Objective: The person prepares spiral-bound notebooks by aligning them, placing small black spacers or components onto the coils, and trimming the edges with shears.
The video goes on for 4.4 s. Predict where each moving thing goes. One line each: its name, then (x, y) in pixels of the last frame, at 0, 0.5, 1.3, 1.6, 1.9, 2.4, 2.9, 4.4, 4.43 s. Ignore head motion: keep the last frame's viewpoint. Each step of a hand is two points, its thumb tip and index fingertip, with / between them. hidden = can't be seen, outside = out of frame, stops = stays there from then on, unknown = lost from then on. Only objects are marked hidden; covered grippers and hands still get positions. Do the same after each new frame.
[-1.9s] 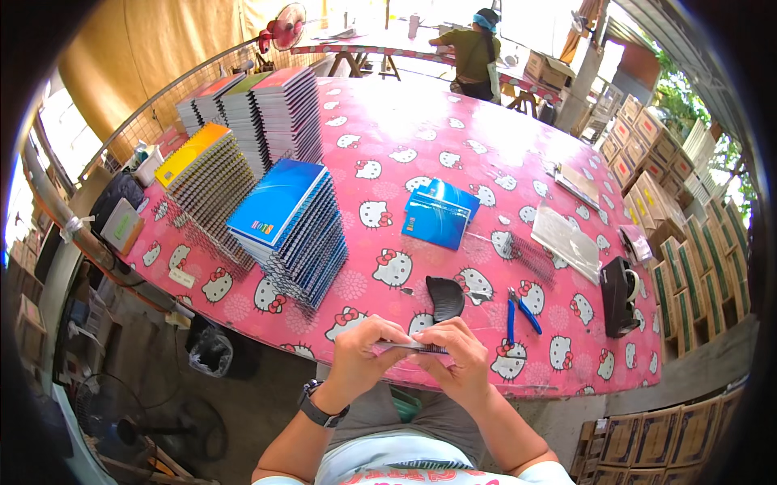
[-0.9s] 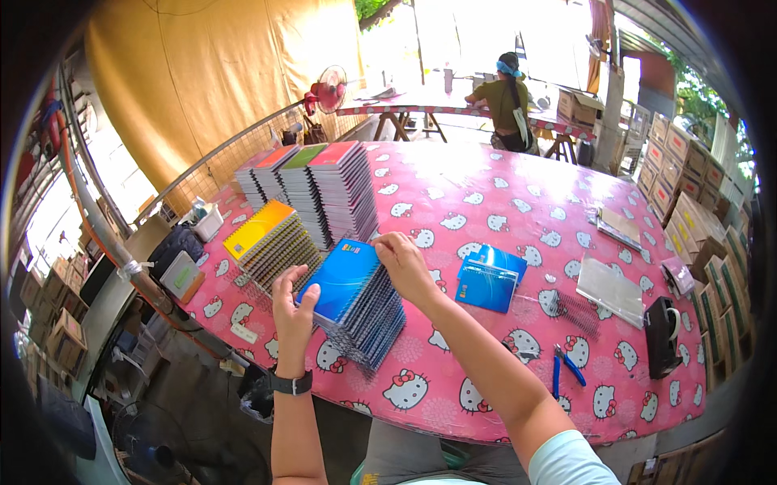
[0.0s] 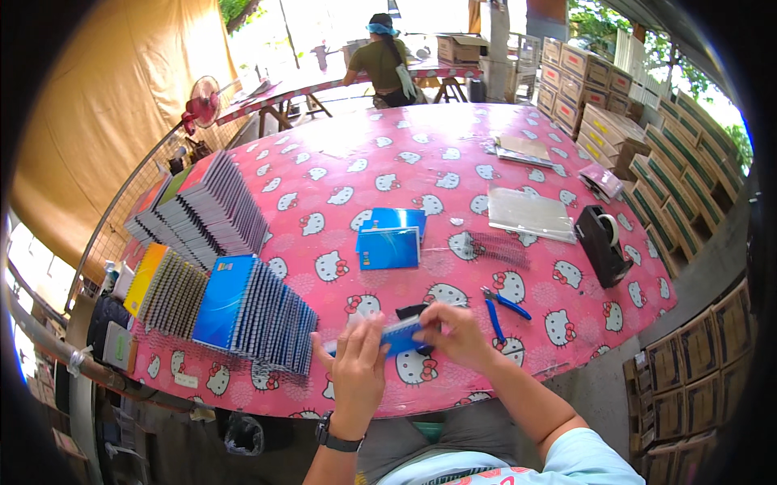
blue spiral notebook: (395, 337) (404, 382) (411, 376) (409, 377) (392, 380) (400, 383) (404, 383) (410, 378) (410, 379)
curved black rubber pad: (414, 315) (414, 315) (414, 315) (414, 315) (414, 315) (409, 331) (442, 379) (431, 308) (431, 308)
black spiral coil: hidden (499, 249) (460, 365) (459, 370) (461, 375) (464, 386) (448, 391) (410, 376) (410, 377)
left hand: (384, 346)/(382, 317) (400, 391)/(418, 373) (420, 379)/(423, 369) (425, 381)/(424, 369) (437, 385)/(434, 371) (437, 392)/(430, 378) (416, 392)/(407, 384) (419, 382)/(404, 370) (419, 382)/(404, 370)
right hand: (419, 331)/(424, 324) (486, 261)/(490, 257) (459, 369)/(450, 360) (454, 376)/(441, 362) (443, 347)/(426, 321) (423, 350)/(409, 326) (461, 386)/(442, 374) (402, 402)/(402, 351) (401, 400)/(401, 351)

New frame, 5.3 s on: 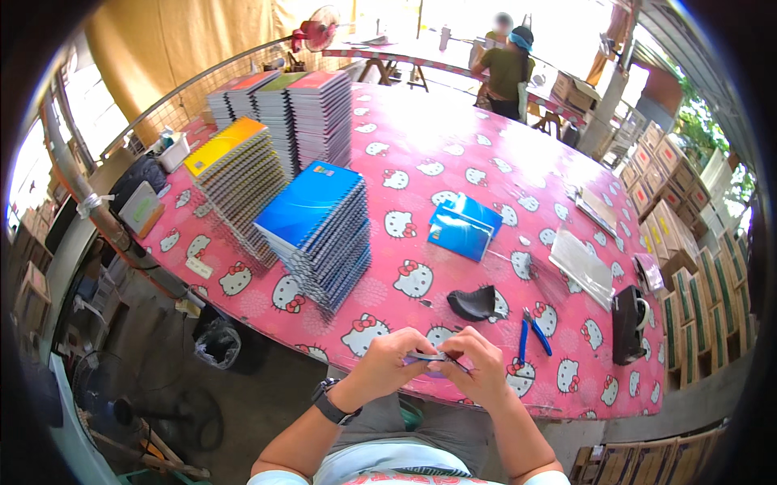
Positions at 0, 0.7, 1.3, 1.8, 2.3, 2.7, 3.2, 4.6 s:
blue spiral notebook: (430, 358) (298, 184) (313, 201) stops
blue spiral notebook: (459, 234) (459, 234) (477, 243) (416, 331) (411, 347) (418, 350) (419, 351) (409, 353)
black spiral coil: hidden hidden hidden hidden (552, 270) (486, 351) (479, 360) (477, 386)
left hand: (433, 367)/(430, 351) (278, 197)/(265, 190) (315, 232)/(273, 190) (431, 339)/(452, 327) (436, 355)/(445, 348) (440, 357)/(449, 350) (438, 360)/(448, 354) (447, 379)/(444, 366)
right hand: (431, 365)/(444, 352) (471, 222)/(492, 195) (489, 247)/(503, 245) (505, 303)/(506, 293) (551, 277)/(554, 270) (485, 356)/(482, 343) (476, 366)/(474, 357) (460, 318)/(476, 299)

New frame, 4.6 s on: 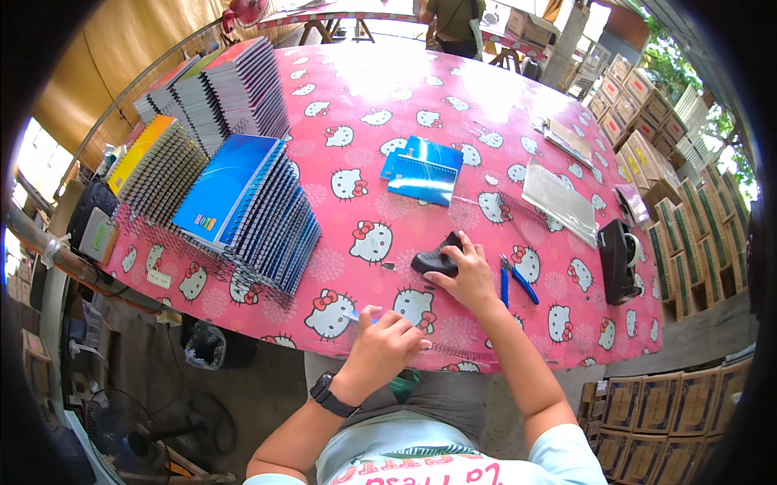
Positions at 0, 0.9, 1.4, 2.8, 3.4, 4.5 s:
blue spiral notebook: (379, 325) (386, 334) (403, 340) (404, 342) (406, 335) (326, 258)
curved black rubber pad: (437, 258) (427, 312) (438, 328) (444, 287) stops
black spiral coil: (459, 353) (414, 326) (417, 338) (406, 338) (410, 332) hidden
left hand: (424, 349)/(418, 335) (390, 338)/(339, 276) (392, 333)/(384, 309) (411, 344)/(406, 330) (406, 341)/(401, 324) (273, 290)/(241, 244)
right hand: (429, 276)/(445, 253) (436, 324)/(429, 313) (452, 338)/(436, 324) (391, 371)/(411, 307) (404, 345)/(409, 323) (338, 180)/(336, 174)

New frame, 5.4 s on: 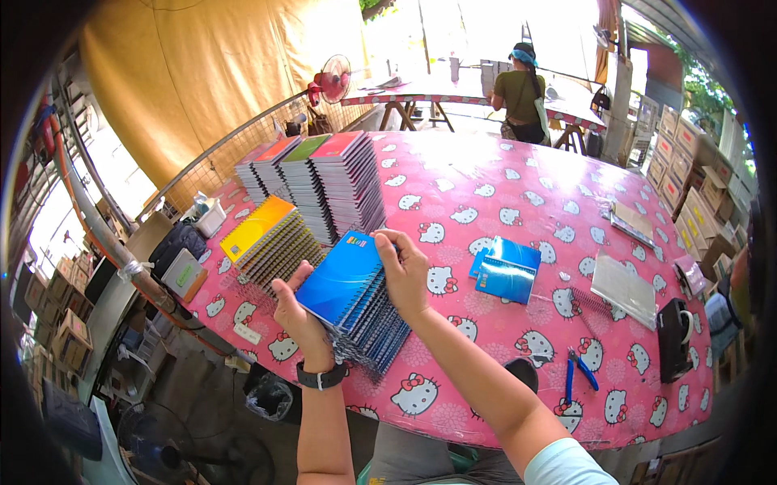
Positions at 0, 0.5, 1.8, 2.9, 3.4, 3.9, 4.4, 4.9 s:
blue spiral notebook: (505, 280) (505, 280) (469, 403) (475, 404) (475, 406) (463, 407) stops
curved black rubber pad: (522, 373) (522, 373) (522, 373) (522, 373) (522, 373) (512, 375) (516, 384) (503, 400)
black spiral coil: hidden hidden hidden (526, 404) (522, 412) (523, 412) (503, 429) (505, 425)
left hand: (279, 276)/(310, 267) (270, 281)/(307, 271) (447, 404)/(439, 381) (474, 411)/(482, 405) (476, 413)/(481, 408) (494, 425)/(491, 412) (474, 422)/(472, 408) (467, 420)/(465, 403)
right hand: (379, 236)/(380, 238) (388, 242)/(378, 236) (475, 394)/(481, 390) (521, 409)/(516, 400) (514, 417)/(508, 405) (518, 390)/(510, 373) (517, 410)/(512, 388) (509, 414)/(499, 401)

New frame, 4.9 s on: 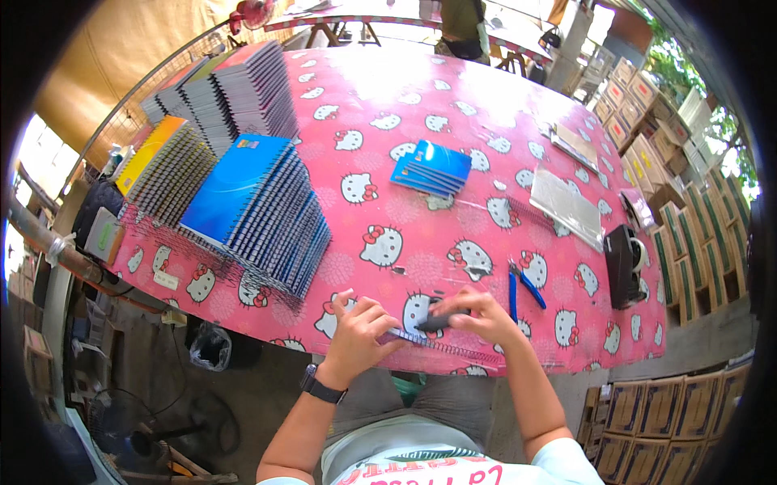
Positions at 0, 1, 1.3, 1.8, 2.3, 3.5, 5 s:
blue spiral notebook: (388, 326) (400, 327) (405, 321) (402, 336) (344, 326) (231, 184) (231, 184)
blue spiral notebook: (442, 160) (442, 160) (442, 160) (442, 160) (442, 160) (442, 160) (383, 323)
curved black rubber pad: (439, 319) (432, 289) (451, 281) stops
black spiral coil: (447, 348) (403, 324) (406, 317) (405, 332) hidden hidden hidden
left hand: (403, 344)/(397, 325) (393, 334)/(376, 313) (405, 324)/(387, 309) (408, 336)/(392, 323) (362, 320)/(319, 252) (146, 234)/(131, 208) (408, 334)/(416, 327)
right hand: (448, 335)/(435, 321) (431, 309)/(430, 288) (402, 327)/(405, 301) (400, 342)/(410, 321) (360, 295)/(348, 267) (393, 140)/(401, 132) (496, 254)/(490, 239)

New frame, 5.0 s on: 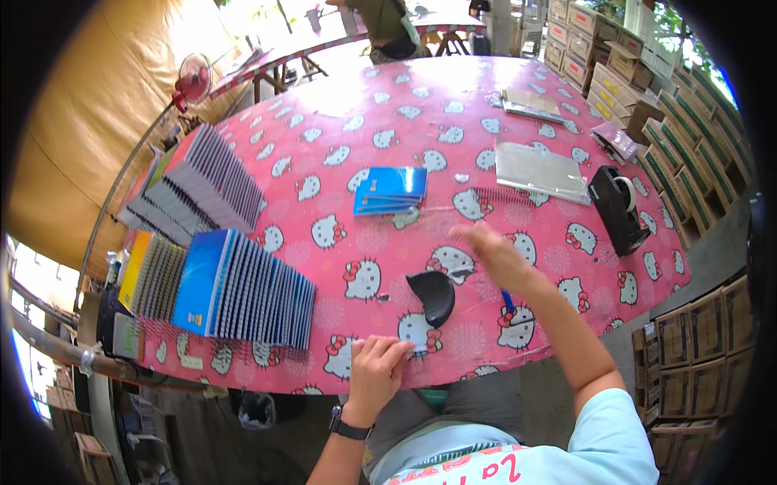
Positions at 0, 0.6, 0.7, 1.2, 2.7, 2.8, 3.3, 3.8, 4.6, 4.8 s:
blue spiral notebook: (391, 347) (395, 352) (395, 352) (396, 355) hidden hidden hidden hidden (417, 350) (423, 345)
curved black rubber pad: (433, 296) (433, 296) (433, 296) (433, 296) (432, 350) (425, 333) (447, 331) (437, 328) (420, 341) (416, 338)
black spiral coil: hidden (452, 340) (452, 340) (451, 341) hidden hidden hidden hidden (415, 355) (415, 351)
left hand: (404, 356)/(409, 348) (408, 358)/(411, 350) (408, 359)/(411, 351) (410, 362)/(413, 354) (389, 364)/(387, 348) (390, 365)/(389, 350) (373, 349)/(370, 329) (386, 362)/(383, 337) (386, 355)/(377, 339) (387, 351)/(379, 338)
right hand: (470, 250)/(458, 239) (450, 342)/(439, 341) (450, 342)/(439, 341) (449, 343)/(440, 342) (418, 358)/(408, 350) (414, 336)/(421, 321) (414, 349)/(408, 343) (421, 333)/(419, 328) (430, 350)/(422, 336) (425, 345)/(421, 328)

